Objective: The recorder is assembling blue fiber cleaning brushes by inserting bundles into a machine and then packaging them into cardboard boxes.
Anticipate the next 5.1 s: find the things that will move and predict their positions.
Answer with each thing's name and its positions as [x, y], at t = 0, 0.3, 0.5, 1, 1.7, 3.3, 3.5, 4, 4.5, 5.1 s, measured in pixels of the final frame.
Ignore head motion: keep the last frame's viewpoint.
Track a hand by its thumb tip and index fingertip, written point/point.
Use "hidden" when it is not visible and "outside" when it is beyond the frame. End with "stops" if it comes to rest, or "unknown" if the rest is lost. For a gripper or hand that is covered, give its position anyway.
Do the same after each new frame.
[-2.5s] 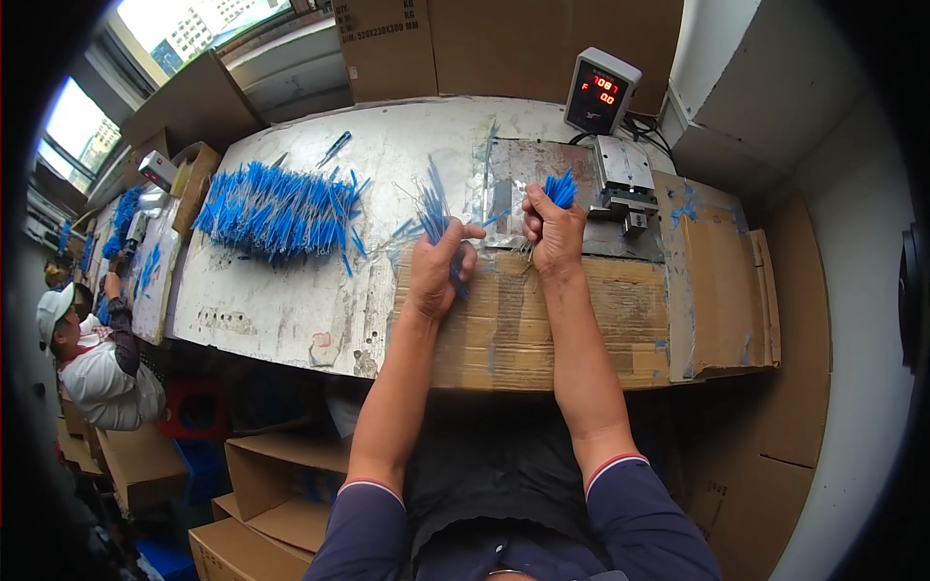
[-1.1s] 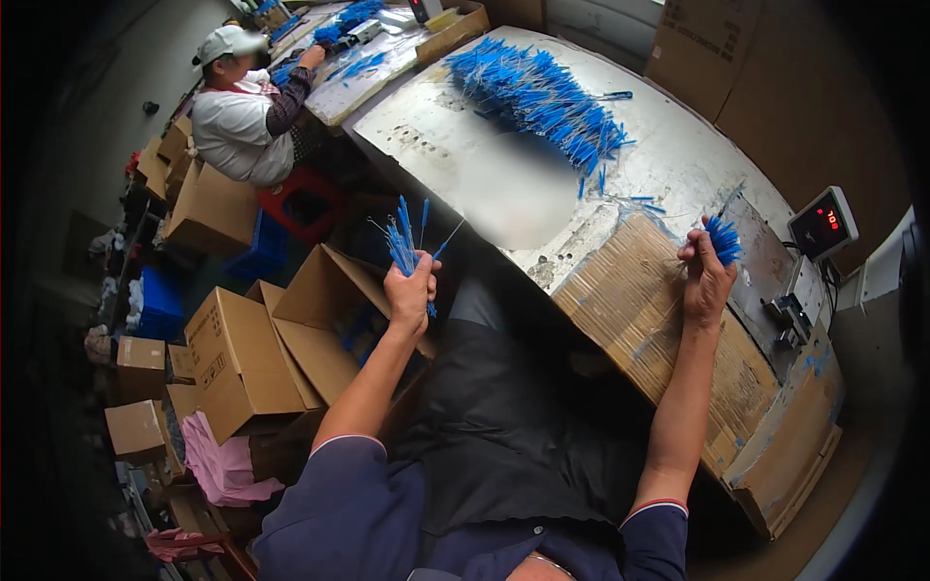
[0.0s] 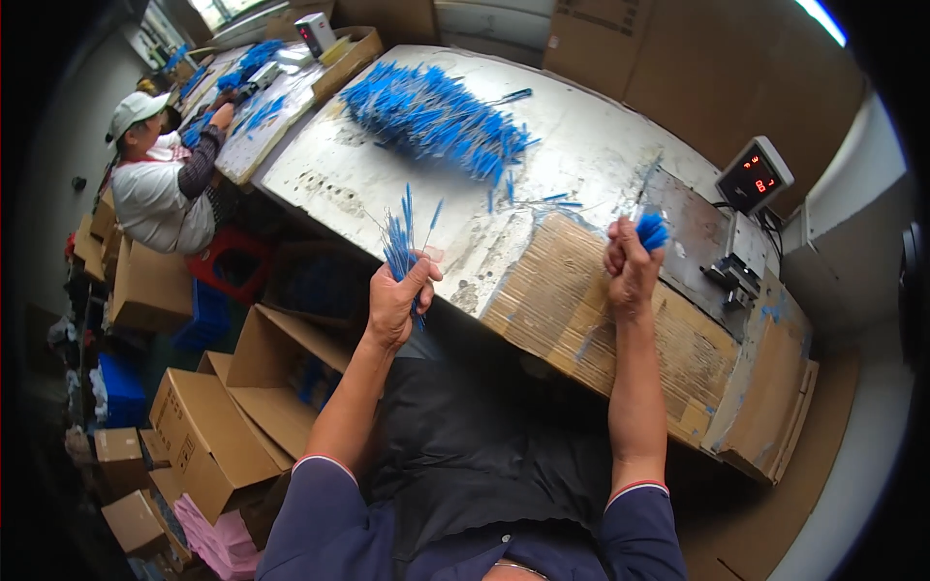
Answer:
tight bundle of blue brushes: [648, 234] [633, 229] [656, 232] [669, 229] [705, 245] [672, 234] [703, 253] [658, 230] [680, 242] [615, 245]
loose bunch of blue brushes: [401, 254] [568, 235] [589, 238] [595, 242] [598, 248] [588, 241] [588, 241] [589, 243] [579, 229] [569, 221]
left hand: [424, 261]/[425, 258] [587, 255]/[586, 251] [605, 259]/[605, 256] [606, 266]/[612, 257] [608, 275]/[614, 269] [604, 260]/[609, 261] [604, 261]/[608, 263] [601, 264]/[603, 273] [597, 246]/[603, 248] [575, 215]/[592, 236]
right hand: [624, 217]/[620, 227] [607, 219]/[608, 210] [634, 216]/[637, 220] [654, 216]/[643, 211] [697, 223]/[689, 223] [652, 218]/[654, 221] [696, 229]/[689, 231] [638, 220]/[630, 222] [668, 229]/[674, 221] [624, 248]/[619, 233]

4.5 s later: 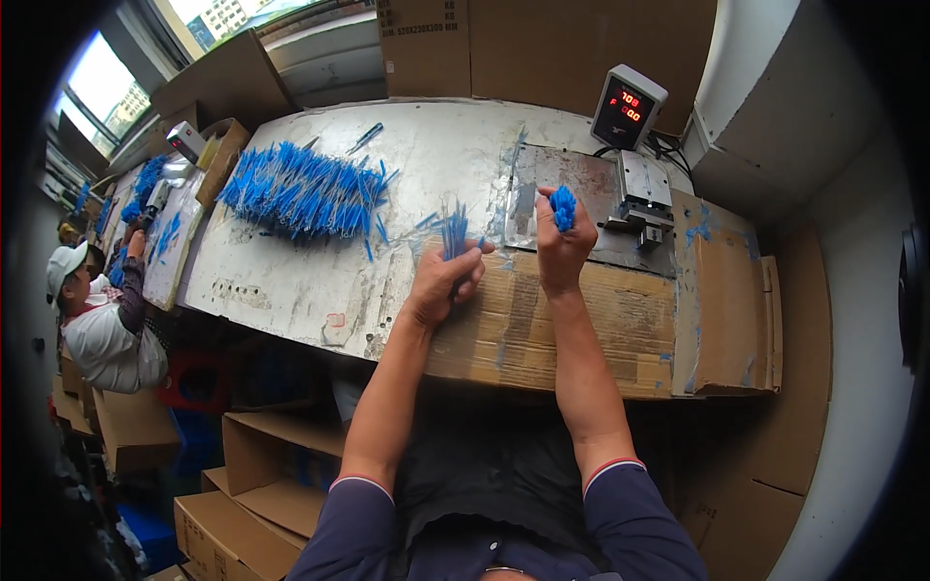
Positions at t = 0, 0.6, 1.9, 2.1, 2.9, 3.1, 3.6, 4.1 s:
tight bundle of blue brushes: [561, 209] [496, 241] [515, 220] [518, 220] [518, 222] [521, 222] [514, 223] [534, 217]
left hand: [477, 251]/[486, 249] [447, 229]/[473, 241] [478, 252]/[484, 243] [474, 247]/[474, 227] [475, 248]/[476, 237] [473, 246]/[474, 234] [481, 248]/[483, 236] [479, 248]/[486, 238]
right hand: [543, 202]/[547, 192] [506, 240]/[494, 228] [488, 222]/[492, 222] [488, 222]/[489, 219] [488, 220]/[490, 217] [490, 218]/[493, 216] [481, 222]/[485, 219] [502, 211]/[506, 207]

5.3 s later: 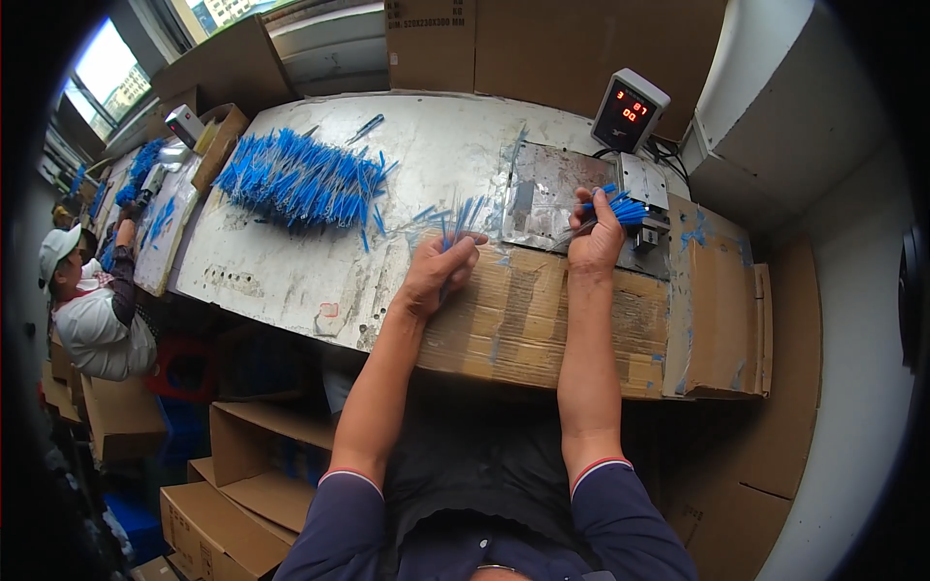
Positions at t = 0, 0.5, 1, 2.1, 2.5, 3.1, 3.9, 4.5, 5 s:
tight bundle of blue brushes: [620, 214] [513, 213] [519, 215] [532, 207] [532, 209] [484, 251] [472, 252] [489, 224] [475, 222]
loose bunch of blue brushes: [455, 231] [454, 233] [458, 233] [443, 231] [451, 234] [434, 230] [426, 230] [378, 222] [414, 157]
left hand: [471, 242]/[482, 240] [472, 240]/[481, 237] [475, 243]/[483, 239] [465, 236]/[474, 234] [474, 239]/[481, 233] [460, 236]/[464, 228] [440, 230]/[457, 230] [391, 207]/[400, 206] [432, 161]/[441, 163]
right hand: [596, 188]/[595, 189] [484, 214]/[486, 211] [484, 218]/[489, 214] [502, 208]/[507, 207] [499, 210]/[506, 209] [474, 236]/[482, 214] [477, 250]/[472, 238] [461, 236]/[457, 218] [452, 236]/[449, 233]

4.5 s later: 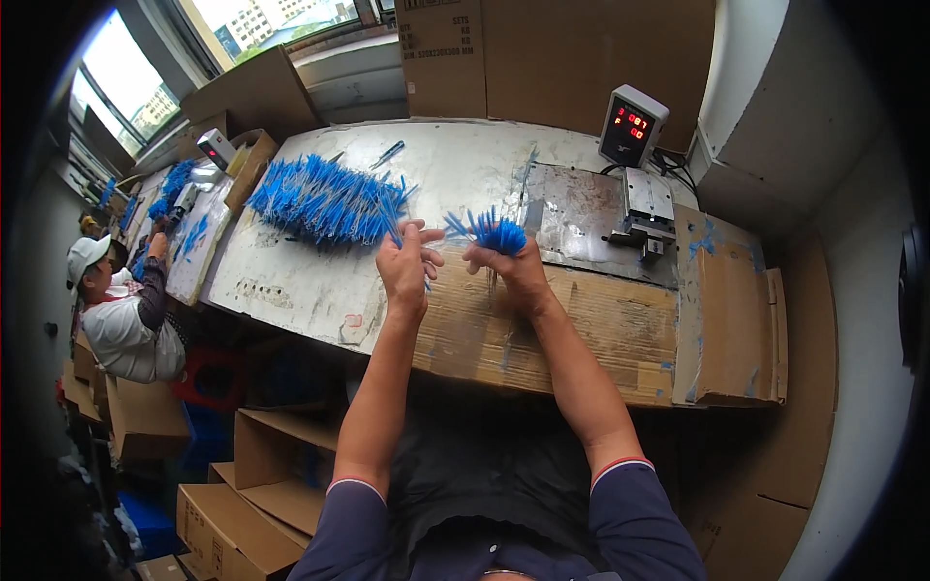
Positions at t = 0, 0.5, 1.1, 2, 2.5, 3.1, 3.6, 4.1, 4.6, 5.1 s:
tight bundle of blue brushes: [500, 238] [487, 236] [478, 256] [521, 226] [515, 227] [508, 231] [517, 227] [516, 228] [528, 226] [523, 222]
loose bunch of blue brushes: [398, 238] [429, 177] [487, 197] [436, 232] [467, 248] [466, 250] [457, 247] stops
left hand: [410, 224]/[418, 223] [445, 181]/[454, 183] [495, 200]/[499, 199] [440, 228]/[456, 227] [476, 250]/[491, 257] [474, 252]/[495, 261] [474, 245]/[490, 255] [477, 248]/[483, 250] [468, 242]/[474, 245] [470, 244]/[481, 244]
right hand: [474, 250]/[470, 233] [466, 250]/[463, 248] [461, 278]/[459, 277] [498, 237]/[496, 234] [491, 234]/[495, 232] [486, 240]/[490, 238] [492, 239]/[497, 237] [487, 239]/[496, 237] [497, 231]/[504, 233] [500, 226]/[503, 230]

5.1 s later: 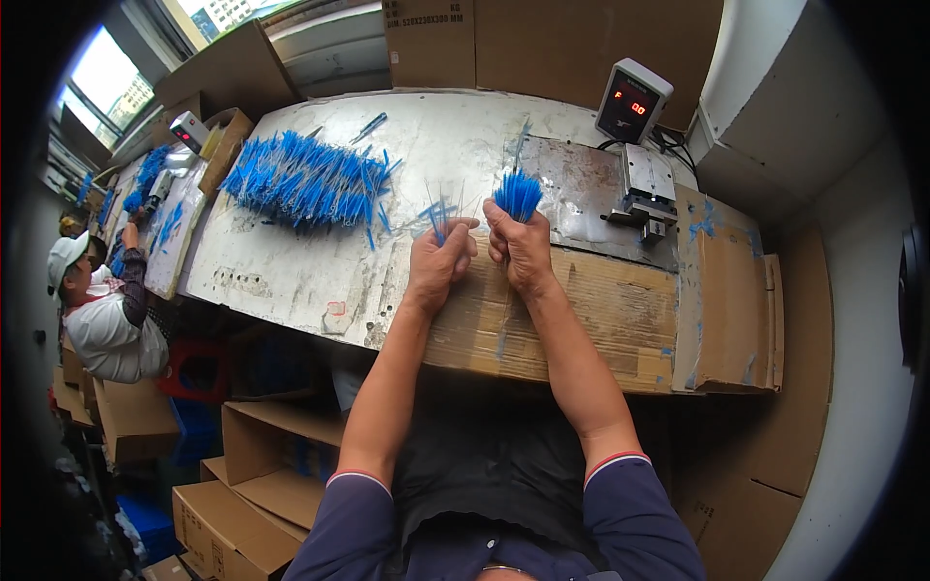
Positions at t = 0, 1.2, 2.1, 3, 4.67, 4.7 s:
tight bundle of blue brushes: [517, 200] [519, 201] [550, 197] [506, 208] [521, 202] [529, 199]
left hand: [459, 224]/[471, 223] [460, 224]/[477, 225] [434, 213]/[447, 222] [433, 217]/[436, 219] [466, 230]/[473, 211] [467, 229]/[473, 210]
right hand: [492, 205]/[496, 209] [490, 208]/[495, 213] [510, 200]/[515, 202] [482, 219]/[483, 217] [491, 208]/[490, 211] [502, 200]/[499, 203]

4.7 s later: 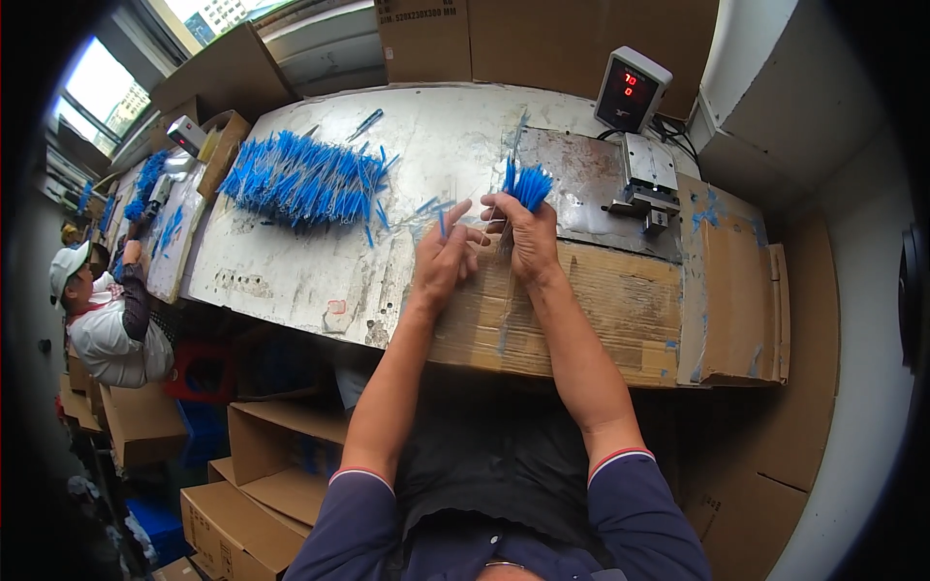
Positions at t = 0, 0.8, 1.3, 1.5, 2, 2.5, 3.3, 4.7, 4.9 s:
tight bundle of blue brushes: [526, 192] [475, 232] [496, 205] [482, 211] [483, 218] [487, 224] [508, 196] [495, 202] [484, 209]
loose bunch of blue brushes: [443, 228] [435, 228] [420, 213] [440, 205] hidden hidden hidden hidden hidden
left hand: [464, 224]/[470, 205] [470, 247]/[479, 242] [430, 211]/[447, 197] [444, 208]/[458, 192] [476, 200]/[482, 177] [512, 235]/[507, 183] [397, 221]/[393, 217] [445, 227]/[449, 211] [440, 203]/[446, 192]
right hand: [498, 194]/[495, 197] [483, 234]/[481, 226] [467, 218]/[464, 211] [456, 228]/[454, 219] [450, 239]/[449, 233] [458, 236]/[457, 231] [485, 212]/[482, 203] [467, 212]/[458, 202] [459, 222]/[450, 212]

